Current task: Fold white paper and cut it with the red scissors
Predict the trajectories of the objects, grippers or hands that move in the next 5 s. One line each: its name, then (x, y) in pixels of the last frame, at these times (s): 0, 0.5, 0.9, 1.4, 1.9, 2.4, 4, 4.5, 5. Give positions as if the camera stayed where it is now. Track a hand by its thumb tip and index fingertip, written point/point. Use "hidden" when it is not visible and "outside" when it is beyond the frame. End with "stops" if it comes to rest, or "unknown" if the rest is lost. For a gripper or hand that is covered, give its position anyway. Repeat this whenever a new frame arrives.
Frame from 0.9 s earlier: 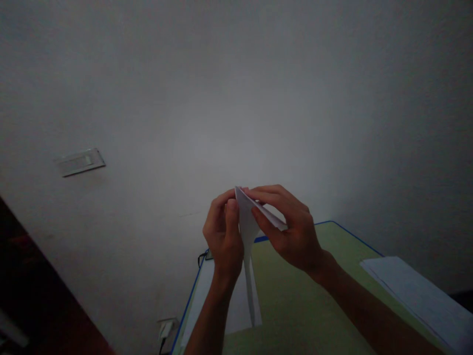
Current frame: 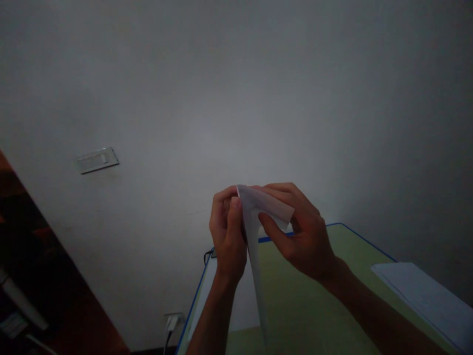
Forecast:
folded white paper: (255, 219) (254, 224) (256, 234) (258, 228) (270, 247) (264, 250) (249, 245) (224, 253) (232, 239)
left hand: (237, 199)/(242, 193) (242, 202)/(246, 193) (243, 205)/(248, 194) (250, 210)/(258, 198) (261, 215)/(273, 199) (251, 215)/(266, 205) (218, 201)/(223, 210) unknown
right hand: (264, 214)/(252, 194) (262, 218)/(249, 198) (261, 216)/(250, 206) (261, 213)/(260, 203) (270, 210)/(273, 209) (269, 227)/(260, 217) (262, 229)/(261, 187) (254, 228)/(246, 210) (249, 232)/(245, 227)

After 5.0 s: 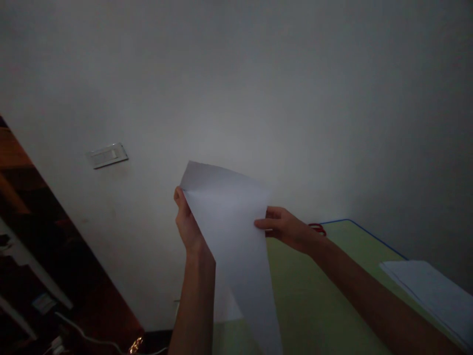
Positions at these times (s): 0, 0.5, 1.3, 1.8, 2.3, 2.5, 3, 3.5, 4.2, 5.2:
folded white paper: (236, 232) (275, 210) (292, 215) (288, 214) (292, 239) (293, 239) (293, 240) (293, 241) (293, 233) (278, 222)
left hand: (183, 186)/(193, 186) (222, 196)/(238, 203) (282, 225)/(292, 191) (254, 201)/(287, 192) (285, 225)/(286, 194) (283, 214)/(284, 188) (281, 205)/(289, 201) (281, 209)/(290, 205) (283, 212)/(288, 208) (264, 199)/(268, 192)
right hand: (254, 226)/(250, 221) (296, 188)/(296, 188) (291, 194)/(291, 198) (293, 194)/(293, 198) (291, 200)/(290, 206) (292, 199)/(289, 203) (291, 200)/(291, 206) (292, 203)/(293, 212) (294, 205)/(295, 212) (293, 211)/(283, 208)

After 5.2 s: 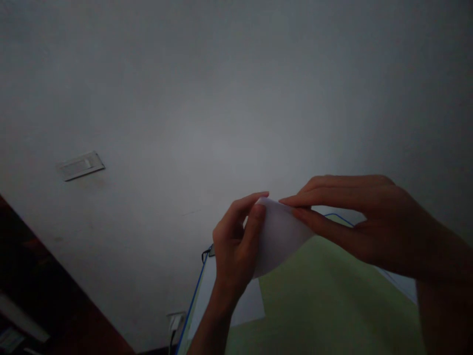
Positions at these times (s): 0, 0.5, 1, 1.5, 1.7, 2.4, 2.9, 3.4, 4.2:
folded white paper: (279, 235) (283, 242) (283, 238) (282, 241) (282, 240) (282, 241) (282, 239) (283, 241) (277, 245)
left hand: (261, 208)/(264, 199) (263, 211)/(269, 201) (262, 207)/(268, 200) (265, 207)/(270, 204) (266, 207)/(271, 205) (267, 207)/(268, 203) (268, 206)/(270, 206) (268, 207)/(272, 208) (258, 208)/(275, 204)
right hand: (297, 222)/(284, 219) (295, 215)/(290, 217) (298, 218)/(288, 219) stops

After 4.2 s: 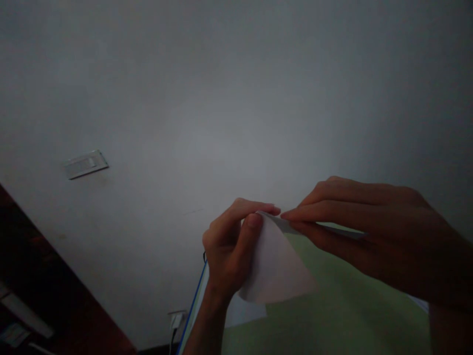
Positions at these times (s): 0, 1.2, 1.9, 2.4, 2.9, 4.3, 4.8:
folded white paper: (277, 260) (286, 249) (282, 269) (281, 272) (279, 263) (289, 265) (292, 273)
left hand: (257, 217)/(275, 214) (254, 208)/(258, 210) (259, 208)/(267, 210) (261, 210)/(263, 210) (261, 210)/(261, 209) (280, 223)/(280, 222) (288, 225)/(289, 220)
right hand: (300, 230)/(291, 234) (302, 231)/(274, 219) (303, 228)/(278, 223) (305, 228)/(279, 224) (305, 228)/(279, 223) (306, 213)/(289, 209) (288, 217)/(279, 207)

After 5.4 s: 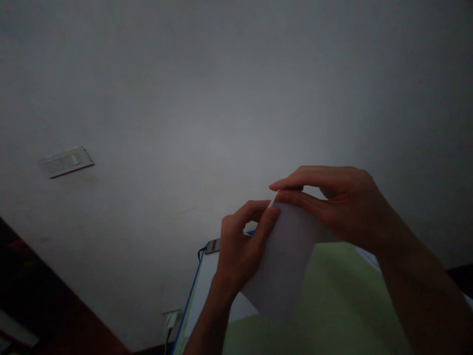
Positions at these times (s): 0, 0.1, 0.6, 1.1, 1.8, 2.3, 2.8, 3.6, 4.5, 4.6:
folded white paper: (287, 248) (288, 251) (284, 244) (279, 236) (278, 237) (277, 246) (288, 256) (283, 240) (295, 210) (286, 211)
left hand: (276, 211)/(281, 208) (275, 209)/(279, 208) (264, 207)/(268, 203) (253, 202)/(260, 200) (256, 207)/(262, 201) (261, 211)/(264, 207) (256, 206)/(266, 204) (278, 220)/(277, 213) (238, 197)/(240, 206) (232, 194)/(234, 211)
right hand: (279, 196)/(271, 194) (278, 196)/(270, 194) (271, 202)/(267, 194) (273, 201)/(262, 197) (274, 202)/(264, 203) (275, 202)/(269, 205) (274, 205)/(266, 205) (279, 188)/(270, 174) (298, 171)/(300, 172) (294, 177)/(295, 177)

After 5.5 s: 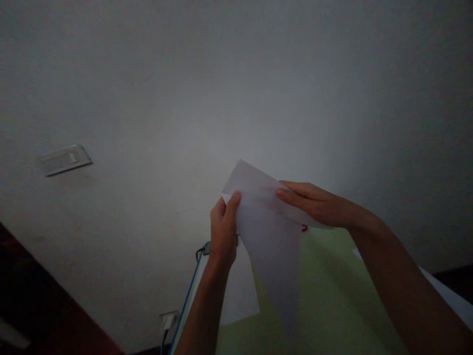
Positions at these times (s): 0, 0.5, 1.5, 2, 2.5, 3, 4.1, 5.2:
folded white paper: (270, 222) (270, 201) (256, 213) (248, 190) (249, 198) (268, 227) hidden hidden
left hand: (240, 191)/(245, 201) (247, 219)/(263, 219) (226, 192)/(255, 184) (233, 204)/(238, 183) (248, 203)/(236, 184) (232, 202)/(238, 189) unknown
right hand: (276, 197)/(269, 206) (291, 168)/(278, 177) (262, 205)/(244, 179) (248, 222)/(241, 178) (243, 217)/(236, 181) (252, 202)/(257, 205) unknown

